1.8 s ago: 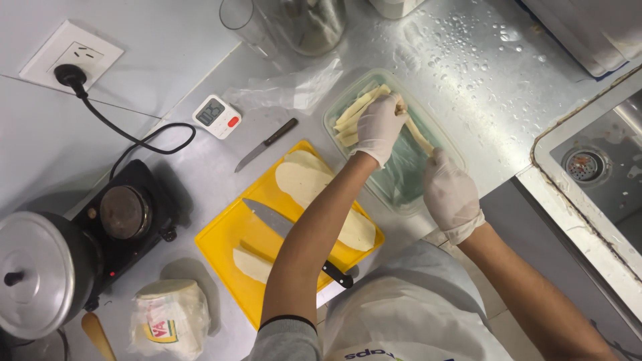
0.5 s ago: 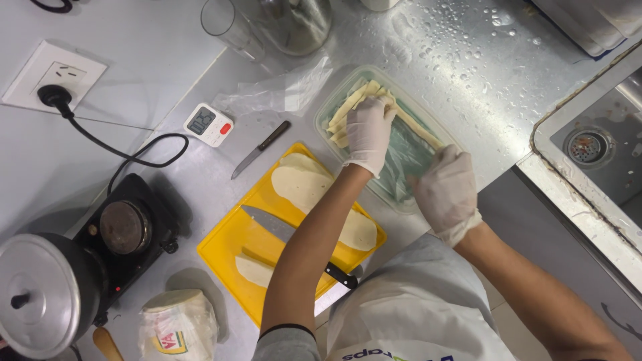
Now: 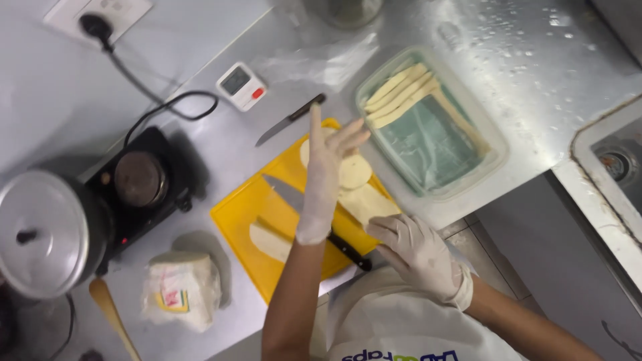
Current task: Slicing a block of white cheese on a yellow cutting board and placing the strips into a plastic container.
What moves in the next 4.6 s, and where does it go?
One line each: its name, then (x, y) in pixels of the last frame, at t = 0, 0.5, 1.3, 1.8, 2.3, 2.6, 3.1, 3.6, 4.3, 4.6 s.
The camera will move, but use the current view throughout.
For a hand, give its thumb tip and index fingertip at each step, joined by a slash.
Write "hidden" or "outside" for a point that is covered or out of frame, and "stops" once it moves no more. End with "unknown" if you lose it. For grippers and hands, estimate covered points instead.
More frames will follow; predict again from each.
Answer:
large black-handled chef's knife: (329, 235) (329, 235) (254, 252) (262, 258) (243, 260) (253, 255) (260, 251) (266, 249) (294, 223) (261, 242)
white cheese strip: hidden hidden hidden hidden hidden hidden (255, 234) (255, 234) (275, 209) (241, 228)
left hand: (331, 150)/(317, 106) (200, 299)/(221, 228) (202, 268)/(196, 248) (224, 246)/(219, 224) (226, 244)/(222, 223) (227, 243)/(222, 222) (230, 238)/(228, 221) (253, 253)/(234, 231) (278, 267)/(260, 244) (228, 258)/(206, 245)
right hand: (380, 249)/(370, 227) (281, 281)/(273, 281) (313, 283)/(317, 267) (316, 284)/(321, 271) (300, 287)/(301, 264) (307, 280)/(311, 273) (308, 276)/(324, 277) (311, 272)/(327, 272) (330, 247)/(341, 241) (310, 254)/(307, 240)

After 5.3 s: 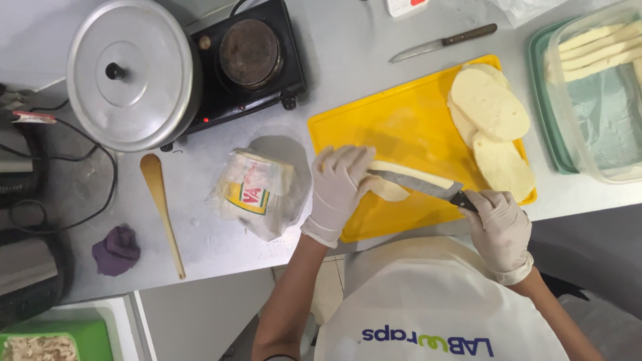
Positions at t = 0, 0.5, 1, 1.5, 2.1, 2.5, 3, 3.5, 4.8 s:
large black-handled chef's knife: (433, 190) (434, 192) (435, 190) (440, 189) (449, 187) (452, 185) (453, 188) (447, 182) (441, 184)
white cheese strip: (411, 172) (409, 181) (413, 181) (429, 182) (392, 180) (390, 175) (390, 180) (393, 180) (408, 171)
left hand: (370, 173)/(374, 154) (382, 184)/(383, 169) (384, 187)/(396, 169) (414, 184)/(419, 168) (435, 185)/(443, 170) (429, 193)/(445, 174) (431, 189)/(454, 177) (435, 199)/(450, 186) (371, 184)/(373, 172)
right hand: (462, 209)/(469, 193) (468, 205)/(472, 190) (470, 204)/(471, 187) (478, 202)/(476, 183) (481, 204)/(474, 183) (479, 204)/(475, 183) (476, 203)/(474, 185) (478, 200)/(475, 182) (473, 198)/(475, 183)

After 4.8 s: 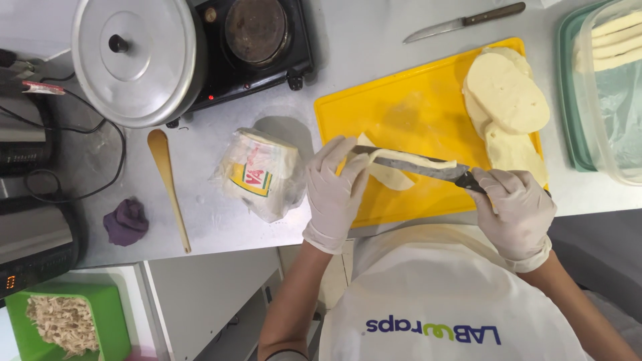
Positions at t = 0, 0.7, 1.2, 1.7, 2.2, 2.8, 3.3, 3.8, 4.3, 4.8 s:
large black-handled chef's knife: (439, 172) (445, 168) (440, 156) (489, 178) stops
white cheese strip: (401, 156) (406, 155) (433, 159) (583, 154) outside outside outside outside outside outside
left hand: (363, 168)/(364, 155) (385, 177)/(378, 168) (412, 162)/(406, 155) (550, 161)/(538, 147) outside outside outside outside outside (495, 96)/(527, 44)
right hand: (473, 189)/(476, 173) (480, 184)/(482, 168) (465, 183)/(472, 171) (500, 193)/(544, 138) outside outside outside outside outside (506, 160)/(529, 121)

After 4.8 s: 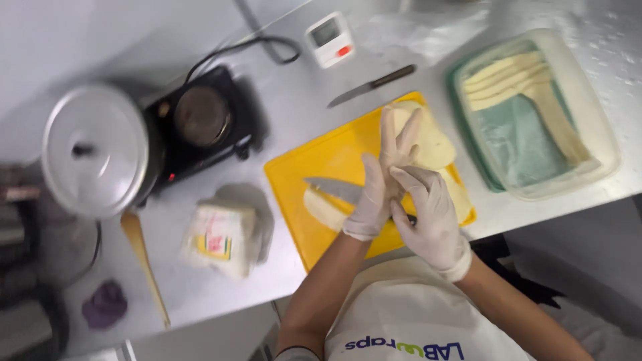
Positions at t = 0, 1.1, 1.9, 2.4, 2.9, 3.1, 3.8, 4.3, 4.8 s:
large black-handled chef's knife: (353, 195) (331, 199) (324, 225) (327, 223) (327, 222) (335, 222) (341, 209) (341, 209) (334, 228)
white cheese strip: hidden hidden hidden hidden (308, 205) (308, 205) (319, 193) (328, 184) (315, 212)
left hand: (361, 155)/(394, 107) (244, 249)/(251, 227) (275, 204)/(276, 183) (278, 203)/(281, 184) (283, 201)/(284, 185) (290, 206)/(288, 183) (322, 226)/(308, 200) (297, 224)/(287, 205) (279, 217)/(272, 205)
right hand: (396, 200)/(396, 170) (378, 224)/(369, 203) (351, 257)/(360, 247) (351, 254)/(365, 254) (350, 251)/(369, 257) (357, 249)/(375, 253) (369, 234)/(378, 243) (375, 230)/(376, 219) (370, 243)/(368, 230)

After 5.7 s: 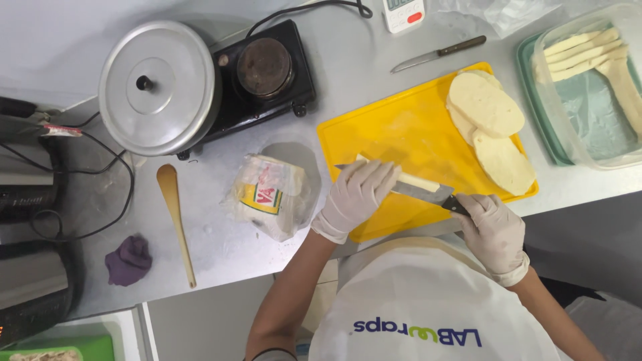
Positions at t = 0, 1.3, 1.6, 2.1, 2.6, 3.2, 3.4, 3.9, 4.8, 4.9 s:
large black-handled chef's knife: (426, 194) (431, 192) (431, 192) (425, 189) (429, 189) (444, 163) (468, 173) stops
white cheese strip: (403, 178) (375, 172) (371, 172) (386, 162) (355, 149) (407, 126) (491, 136) (624, 129) (601, 117) (600, 113)
left hand: (384, 180)/(398, 169) (408, 198)/(423, 180) (412, 199)/(426, 188) (396, 173)/(396, 169) (358, 149)/(359, 143) (408, 137)/(403, 128) (488, 148)/(489, 132) (635, 101)/outside (594, 90)/(589, 82) (592, 90)/(587, 82)
right hand: (457, 213)/(461, 198) (453, 212)/(453, 192) (456, 213)/(454, 191) (455, 212)/(456, 192) (461, 213)/(462, 192) (451, 192)/(467, 165) (453, 181)/(476, 130) (611, 162)/(610, 154) (625, 148)/(622, 152) (624, 148)/(623, 150)

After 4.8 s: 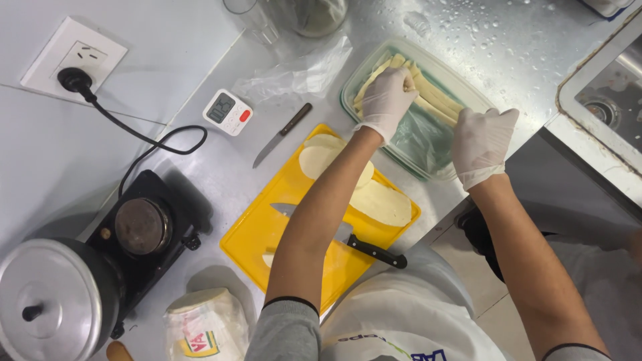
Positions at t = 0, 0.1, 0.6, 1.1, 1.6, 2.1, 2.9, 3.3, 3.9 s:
large black-handled chef's knife: (342, 233) (342, 233) (342, 233) (342, 233) (326, 222) (309, 254) (306, 258) (304, 255) (316, 256)
left hand: (417, 91)/(408, 87) (416, 90)/(408, 86) (414, 87)/(408, 72) (358, 100)/(356, 80) (228, 313)/(188, 281) (254, 293)/(222, 275) (270, 270)/(251, 248) (268, 266)/(251, 245) (298, 275)/(275, 254)
right hand: (468, 128)/(466, 132) (468, 128)/(467, 130) (469, 126)/(467, 129) (465, 159)/(474, 167) (368, 246)/(358, 222) (349, 276)/(350, 257) (338, 271)/(354, 265) (335, 271)/(353, 264) (342, 268)/(361, 261)

